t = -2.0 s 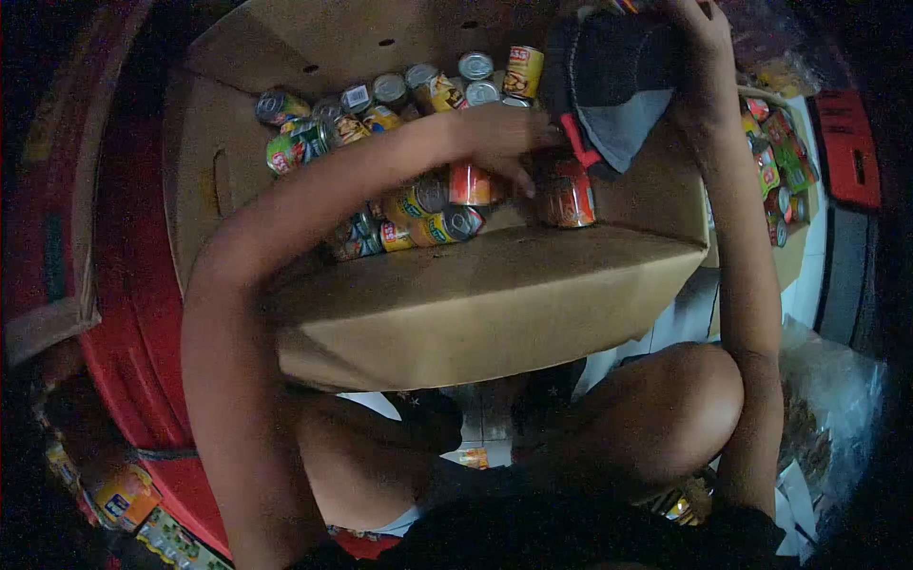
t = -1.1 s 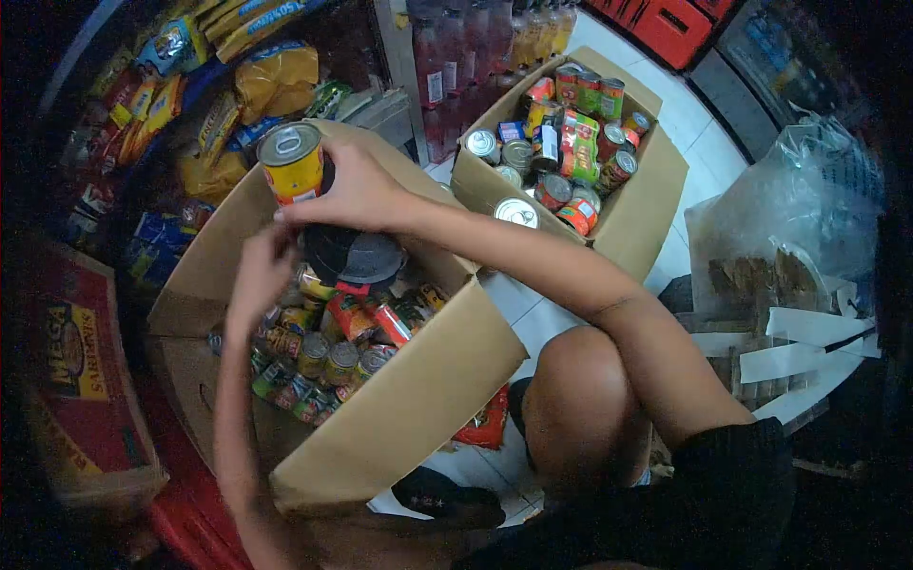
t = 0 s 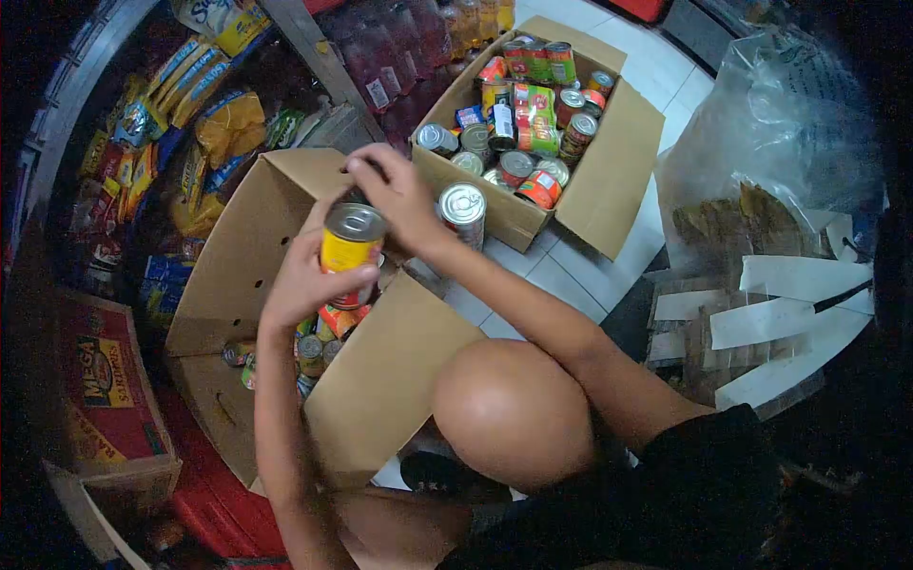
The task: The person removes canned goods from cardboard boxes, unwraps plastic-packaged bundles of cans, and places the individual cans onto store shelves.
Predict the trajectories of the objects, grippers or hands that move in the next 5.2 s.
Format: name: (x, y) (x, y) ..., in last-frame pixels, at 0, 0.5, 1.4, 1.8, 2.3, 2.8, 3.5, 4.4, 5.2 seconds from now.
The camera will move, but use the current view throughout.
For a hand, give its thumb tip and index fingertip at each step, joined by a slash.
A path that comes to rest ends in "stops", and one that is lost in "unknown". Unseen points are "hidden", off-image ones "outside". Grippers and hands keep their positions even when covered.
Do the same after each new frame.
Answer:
yellow 555 sardine can: (351, 251) (352, 232) (399, 217) (377, 220) stops
orange wrapped three-pack of Argentina cans: hidden hidden hidden hidden hidden (562, 92) (546, 82) (531, 143) (519, 143)
black and gray cap: (357, 199) (404, 217) (378, 271) (400, 264) (402, 265) (407, 266) (407, 265) (401, 268) (403, 272)
green wrapped three-pack of cans: (539, 61) (539, 61) (539, 61) (539, 61) (539, 61) (526, 55) (491, 69) stops
left hand: (371, 271)/(366, 225) (357, 240)/(381, 190) (416, 233)/(383, 222) (403, 225)/(395, 225) (404, 223)/(399, 222) (400, 220)/(396, 220) (398, 220)/(392, 223) stops
right hand: (355, 165)/(352, 165) (530, 194)/(535, 174) (544, 143)/(546, 108) (570, 135)/(578, 112) (565, 93)/(582, 89) (571, 89)/(578, 87) (576, 98)/(567, 88) (563, 107)/(557, 106) (528, 118)/(529, 112)

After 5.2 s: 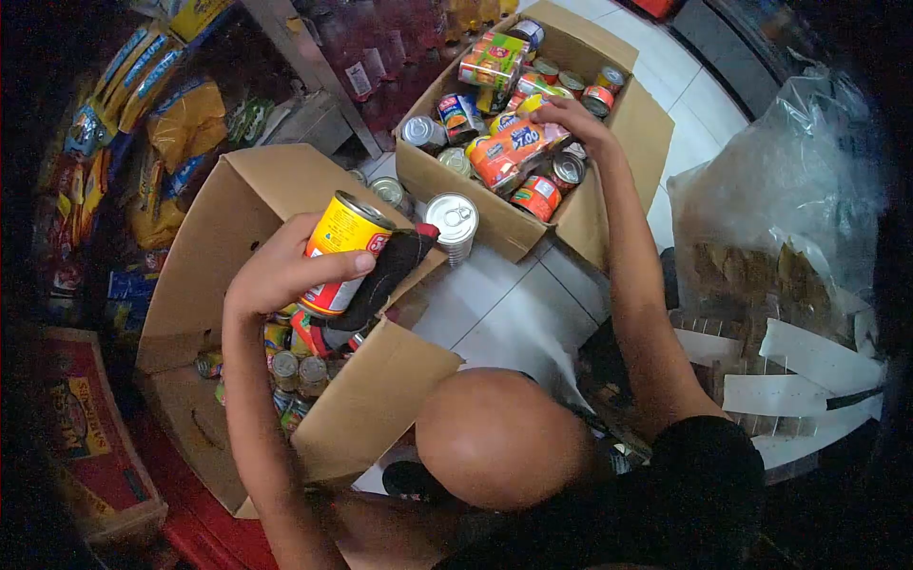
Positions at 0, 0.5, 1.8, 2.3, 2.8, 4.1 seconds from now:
yellow 555 sardine can: (342, 254) (265, 208) (265, 213) (262, 220) (263, 232) (272, 219)
orange wrapped three-pack of Argentina cans: (519, 144) (413, 85) (335, 178) (327, 176) (328, 191) (354, 175)
black and gray cap: (382, 281) (376, 276) (475, 308) stops
green wrapped three-pack of cans: (539, 90) (539, 90) (530, 116) (586, 66) (570, 69) (570, 69)
small yellow-orange can: hidden hidden hidden hidden (531, 98) (510, 111)
left hand: (373, 257)/(363, 250) (220, 205)/(307, 147) (207, 207)/(272, 164) (203, 213)/(276, 164) (214, 224)/(280, 203) (205, 233)/(287, 189)
right hand: (533, 117)/(532, 109) (490, 94)/(492, 83) (540, 109)/(567, 95) (597, 51)/(619, 42) (538, 105)/(538, 94) (522, 117)/(528, 104)

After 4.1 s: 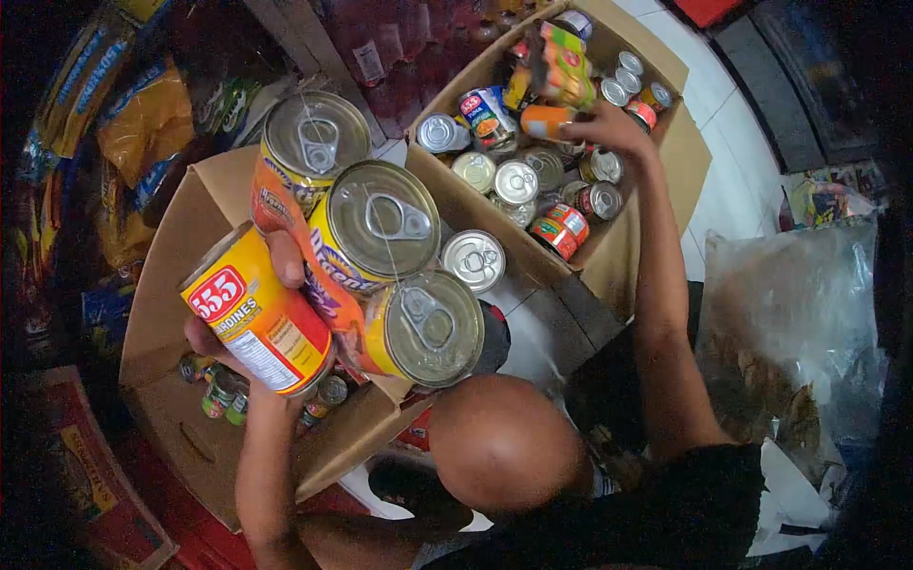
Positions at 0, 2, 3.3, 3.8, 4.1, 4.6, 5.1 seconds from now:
yellow 555 sardine can: (257, 311) (269, 311) (268, 312) (269, 315) (287, 307) (271, 307) (323, 317)
orange wrapped three-pack of Argentina cans: (364, 242) (365, 242) (363, 242) (353, 244) (347, 244) (353, 231) (418, 255)
green wrapped three-pack of cans: (562, 66) (587, 94) stops
small yellow-orange can: (549, 123) (533, 113) stops
small orange-brown can: (601, 165) (652, 158) (610, 193) stops
left hand: (173, 335)/(272, 264) (169, 337)/(283, 286) (161, 317)/(263, 254) (166, 315)/(268, 253) (196, 293)/(309, 243) (166, 319)/(265, 250) (230, 325)/(328, 280)
right hand: (564, 135)/(569, 116) (652, 168)/(670, 144) (512, 215)/(500, 178) (578, 153)/(578, 125) (609, 161)/(606, 141) (648, 152)/(657, 129) (628, 122)/(650, 102)

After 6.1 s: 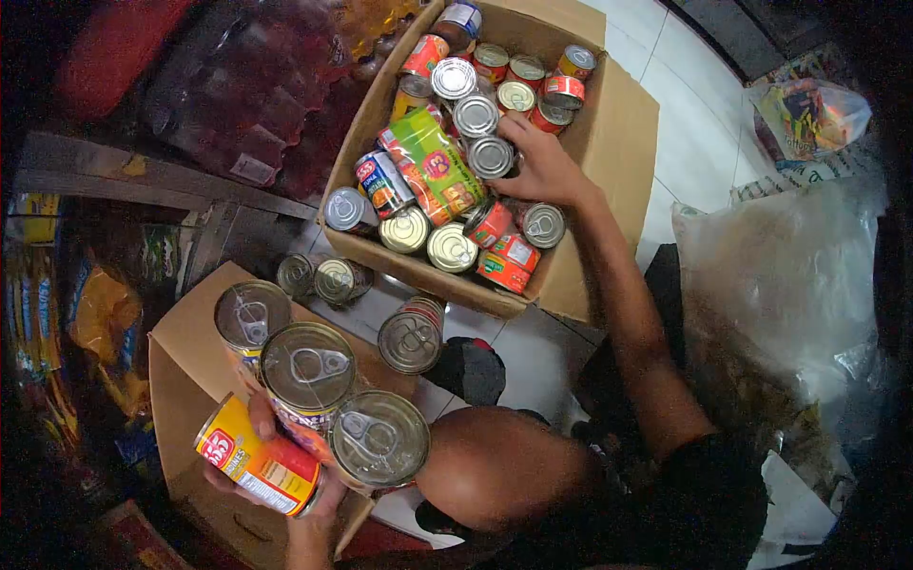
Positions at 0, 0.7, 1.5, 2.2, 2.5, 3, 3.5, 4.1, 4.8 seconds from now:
yellow and red 555 sardine can: (575, 63) (565, 57) (221, 451) (254, 389) (246, 397) stops
orange wrapped three-pack of Argentina cans: hidden (329, 383) (288, 318) (300, 338) (298, 340) (296, 341) (280, 355) stops
green wrapped three-pack of cans: (475, 117) (529, 103) (529, 103) (526, 107) (526, 103) (521, 103) (520, 103) (536, 108) (536, 108)
right hand: (499, 176)/(493, 128) (556, 61)/(564, 37) (282, 508)/(233, 496) (514, 101)/(530, 73) (516, 130)/(526, 107) (511, 134)/(523, 112) (519, 132)/(523, 124) (398, 110)/(412, 69) (462, 80)/(468, 72)

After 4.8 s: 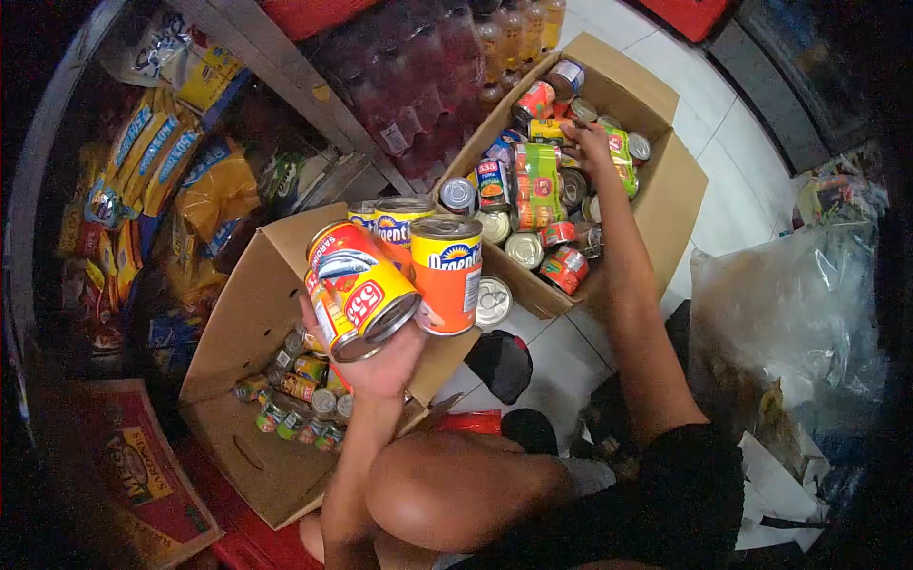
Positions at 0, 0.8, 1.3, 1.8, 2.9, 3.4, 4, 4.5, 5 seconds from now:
yellow and red 555 sardine can: (359, 289) (251, 340) (185, 501) hidden hidden hidden hidden hidden hidden
orange wrapped three-pack of Argentina cans: (417, 261) (313, 289) (218, 493) hidden hidden hidden hidden hidden hidden
left hand: (299, 296)/(349, 247) (224, 364)/(249, 312) (144, 498)/(148, 464) unknown
right hand: (562, 125)/(566, 120) (577, 128)/(575, 119) (431, 142)/(423, 129) unknown

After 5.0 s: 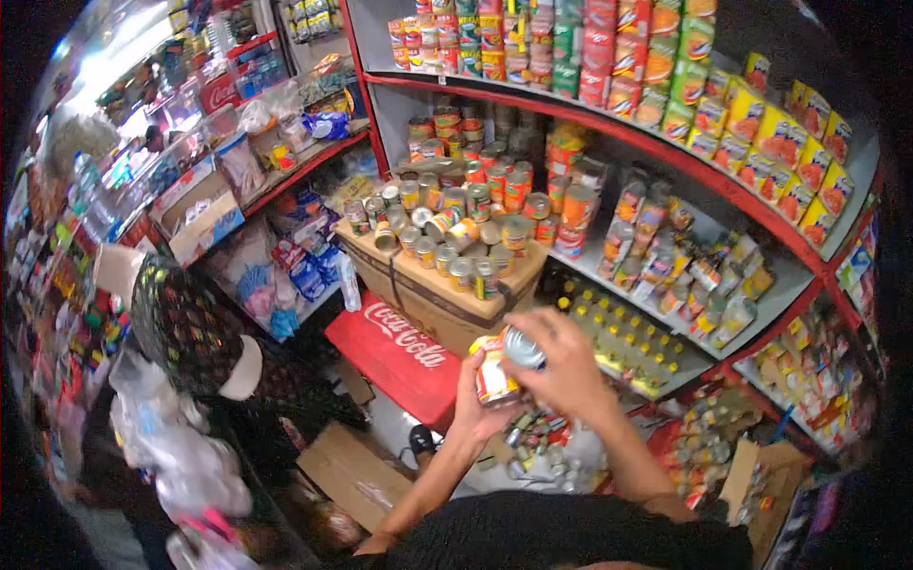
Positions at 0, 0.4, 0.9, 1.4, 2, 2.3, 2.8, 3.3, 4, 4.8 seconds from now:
yellow 555 sardine can: (494, 370) (348, 257) (354, 274) (394, 253) (398, 219) (380, 214) (355, 199) (329, 176) (328, 147) (342, 142)
yellow and red 555 sardine can: (522, 349) (383, 210) (365, 229) (418, 211) (436, 169) (412, 173) (385, 166) (340, 136) outside (437, 3)
orange wrapped three-pack of Argentina cans: (506, 361) (383, 254) (382, 290) (421, 259) (430, 215) (404, 219) (374, 200) (344, 169) (345, 134) (360, 130)
left hand: (476, 349)/(509, 342) (337, 235)/(374, 237) (345, 250)/(379, 261) (388, 231)/(419, 237) (393, 198)/(419, 202) (377, 195)/(402, 204) (354, 182)/(373, 190) (330, 161)/(348, 166) (323, 134)/(350, 139) (340, 132)/(361, 134)
right hand: (506, 369)/(511, 315) (398, 221)/(397, 195) (355, 232)/(365, 213) (406, 225)/(423, 195) (436, 168)/(451, 150) (419, 159)/(430, 155) (385, 159)/(402, 150) (336, 140)/(349, 123) outside outside

